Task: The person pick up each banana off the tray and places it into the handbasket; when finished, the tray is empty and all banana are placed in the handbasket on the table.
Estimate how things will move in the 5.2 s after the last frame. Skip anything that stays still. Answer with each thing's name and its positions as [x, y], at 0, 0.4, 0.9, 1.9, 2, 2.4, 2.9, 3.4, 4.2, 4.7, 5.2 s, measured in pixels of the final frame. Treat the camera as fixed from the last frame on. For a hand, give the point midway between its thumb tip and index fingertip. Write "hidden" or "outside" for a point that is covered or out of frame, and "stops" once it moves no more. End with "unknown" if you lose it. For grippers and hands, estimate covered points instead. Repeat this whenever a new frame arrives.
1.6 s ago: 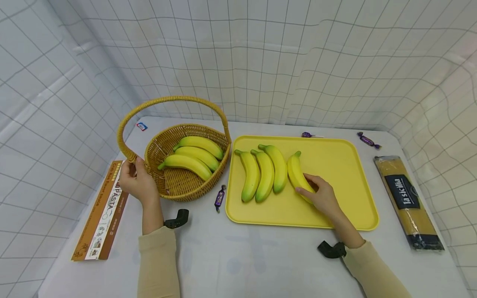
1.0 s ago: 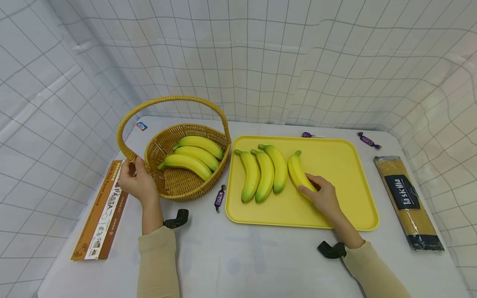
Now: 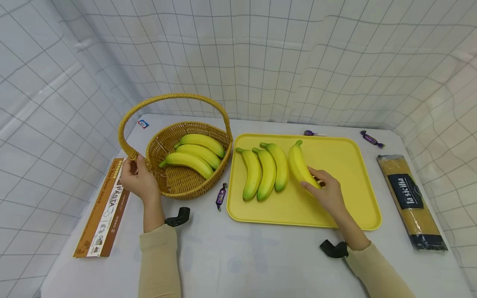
yellow banana: [299, 167] [273, 162] [215, 159] [168, 165] [168, 165] [167, 170] [168, 173] stops
right hand: [296, 175] [273, 172] [217, 167] [170, 170] [169, 171] [169, 177] [169, 179] [171, 179] [180, 165] [220, 159] [265, 152]

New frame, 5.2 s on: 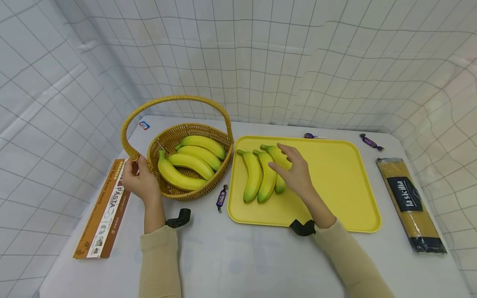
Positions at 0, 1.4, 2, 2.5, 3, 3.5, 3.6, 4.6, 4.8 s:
yellow banana: [280, 162] [280, 162] [282, 166] [283, 166] [286, 163] [285, 159] [281, 159] [209, 141] [202, 136]
right hand: [265, 154] [275, 158] [275, 159] [276, 159] [279, 158] [277, 155] [273, 154] [206, 140] [197, 135]

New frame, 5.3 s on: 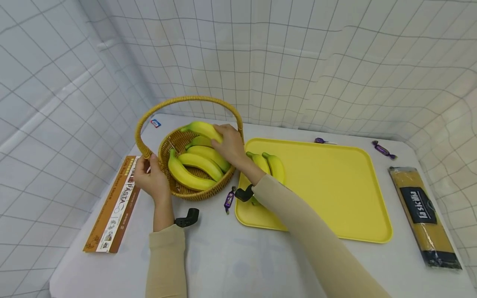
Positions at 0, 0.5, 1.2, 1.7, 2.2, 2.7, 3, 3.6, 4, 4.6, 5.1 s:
yellow banana: [211, 132] [212, 133] [214, 137] [214, 136] [219, 139] stops
right hand: [205, 132] [206, 132] [208, 136] [207, 135] [208, 140] [233, 152] [250, 156] [271, 161] [272, 163] [271, 166] [270, 167]

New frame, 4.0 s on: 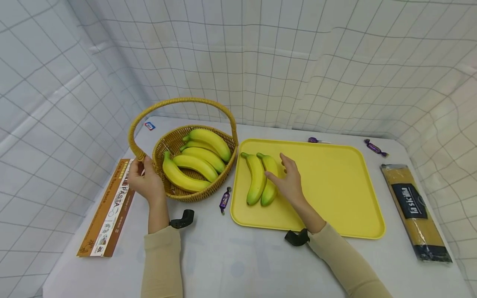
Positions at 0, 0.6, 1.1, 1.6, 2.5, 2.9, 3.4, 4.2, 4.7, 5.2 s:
yellow banana: [272, 175] [272, 175] [272, 176] [272, 175] [275, 174] [275, 172] [264, 173] [212, 145] [202, 138] [201, 140]
right hand: [266, 163] [265, 166] [265, 167] [264, 168] [269, 167] [268, 165] [255, 165] [205, 141] [194, 136] [193, 139]

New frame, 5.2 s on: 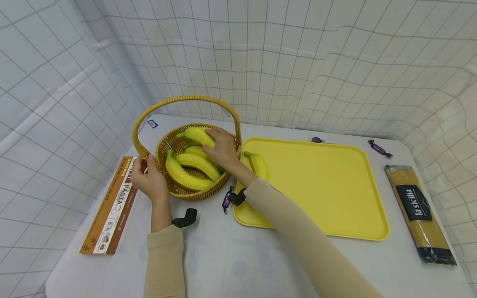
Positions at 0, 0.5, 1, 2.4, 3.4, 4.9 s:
right hand: [197, 137] [196, 139] [196, 143] [216, 152] [249, 161] [251, 166]

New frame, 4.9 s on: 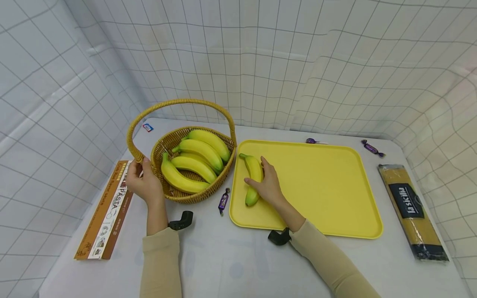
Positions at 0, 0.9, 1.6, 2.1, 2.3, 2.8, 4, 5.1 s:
yellow banana: [255, 175] [255, 175] [256, 176] [261, 171] [261, 170] [240, 165] [191, 149] [191, 158]
right hand: [246, 167] [246, 169] [250, 169] [254, 165] [253, 164] [231, 158] [184, 148] [182, 155]

